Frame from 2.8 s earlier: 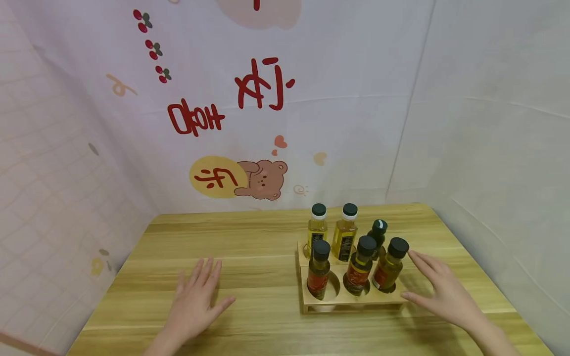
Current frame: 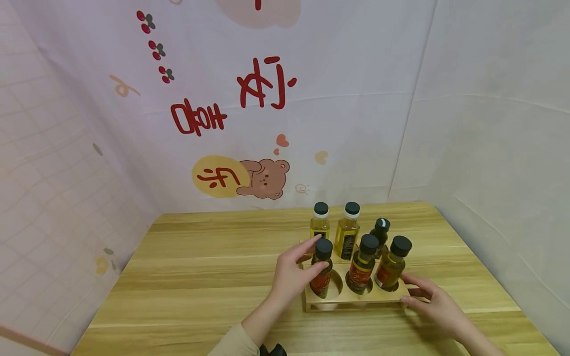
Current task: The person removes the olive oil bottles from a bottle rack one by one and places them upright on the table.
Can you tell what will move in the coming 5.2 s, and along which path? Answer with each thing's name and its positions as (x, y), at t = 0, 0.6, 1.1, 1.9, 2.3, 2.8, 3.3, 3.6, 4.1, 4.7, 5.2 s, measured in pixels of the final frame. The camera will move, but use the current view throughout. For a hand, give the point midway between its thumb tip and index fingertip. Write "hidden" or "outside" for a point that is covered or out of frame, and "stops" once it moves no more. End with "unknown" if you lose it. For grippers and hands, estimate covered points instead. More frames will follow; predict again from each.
red-labeled olive oil bottle: (322, 270) (319, 267) (297, 251) (234, 240) (216, 236) (210, 233) stops
left hand: (327, 252) (322, 248) (297, 231) (231, 218) (211, 214) (202, 213) (201, 214) (200, 216) (192, 228) (212, 246) (242, 256)

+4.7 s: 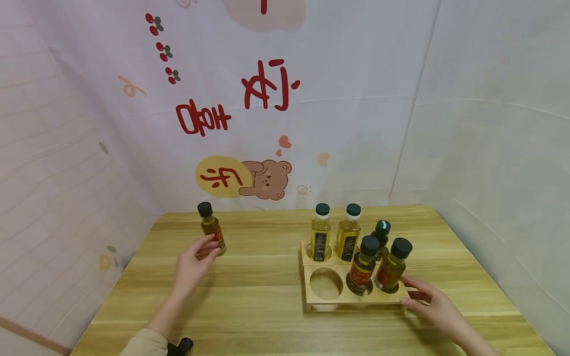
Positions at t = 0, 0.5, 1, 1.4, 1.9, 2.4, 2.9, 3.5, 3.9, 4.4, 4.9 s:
left hand: (216, 245) (245, 254) (277, 264) (300, 266) (331, 263) (353, 256) (364, 249) (371, 248) (374, 246) (376, 247) (370, 237)

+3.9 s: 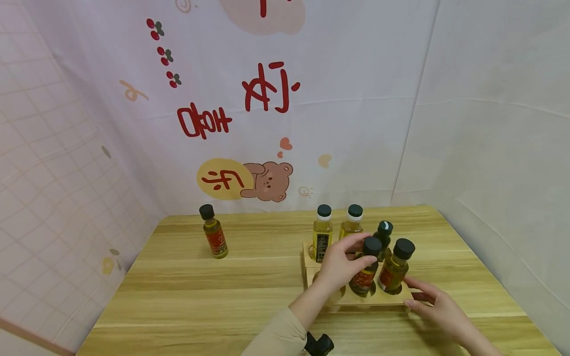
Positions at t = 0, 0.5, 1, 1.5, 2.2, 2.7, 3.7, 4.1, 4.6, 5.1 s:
red-labeled olive oil bottle: (366, 269) (368, 269) (365, 261) (338, 255) (292, 250) (270, 254) (223, 255) (208, 254) stops
left hand: (376, 247) (378, 248) (372, 238) (342, 232) (292, 229) (268, 232) (214, 232) (198, 233) stops

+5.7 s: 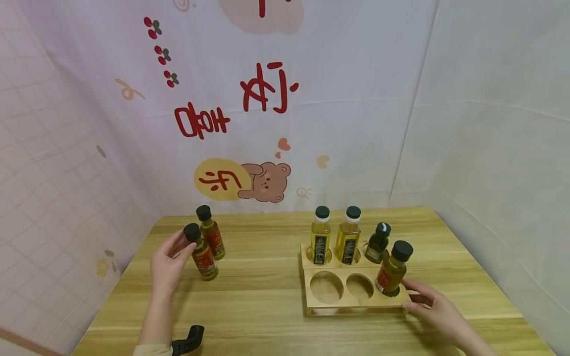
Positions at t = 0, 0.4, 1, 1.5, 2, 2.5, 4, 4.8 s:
left hand: (189, 238) (183, 244) (196, 253) (238, 259) (284, 262) (327, 272) (398, 263) (408, 254)

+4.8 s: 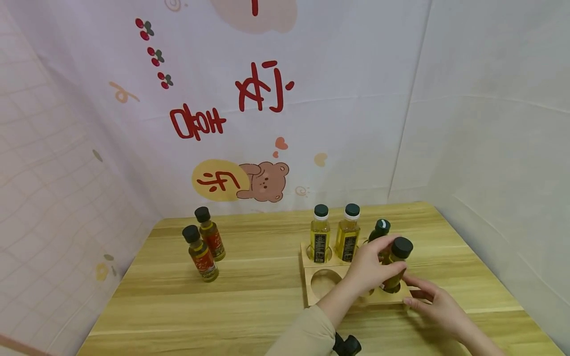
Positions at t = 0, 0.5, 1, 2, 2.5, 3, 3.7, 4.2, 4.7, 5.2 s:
red-labeled olive oil bottle: (394, 266) (395, 266) (393, 264) (366, 264) (344, 259) (315, 254) (271, 255) (250, 262) (231, 267) (211, 274)
left hand: (408, 251) (408, 249) (405, 244) (375, 241) (351, 238) (317, 232) (269, 232) (245, 239) (224, 245) (200, 252)

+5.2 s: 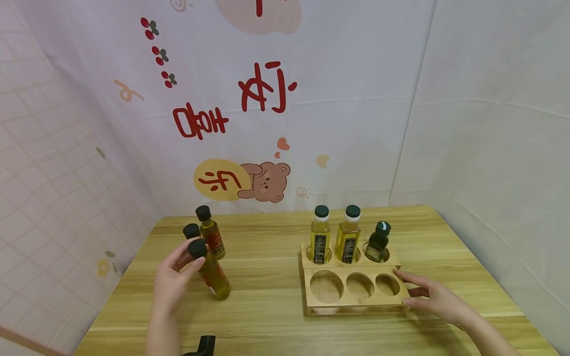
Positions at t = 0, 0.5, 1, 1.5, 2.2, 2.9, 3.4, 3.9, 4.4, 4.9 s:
red-labeled olive oil bottle: (211, 272) (194, 275) stops
left hand: (200, 250) (183, 255) (180, 257) (179, 257) (181, 248) (201, 228) (244, 227) (285, 226) (308, 221) (314, 217)

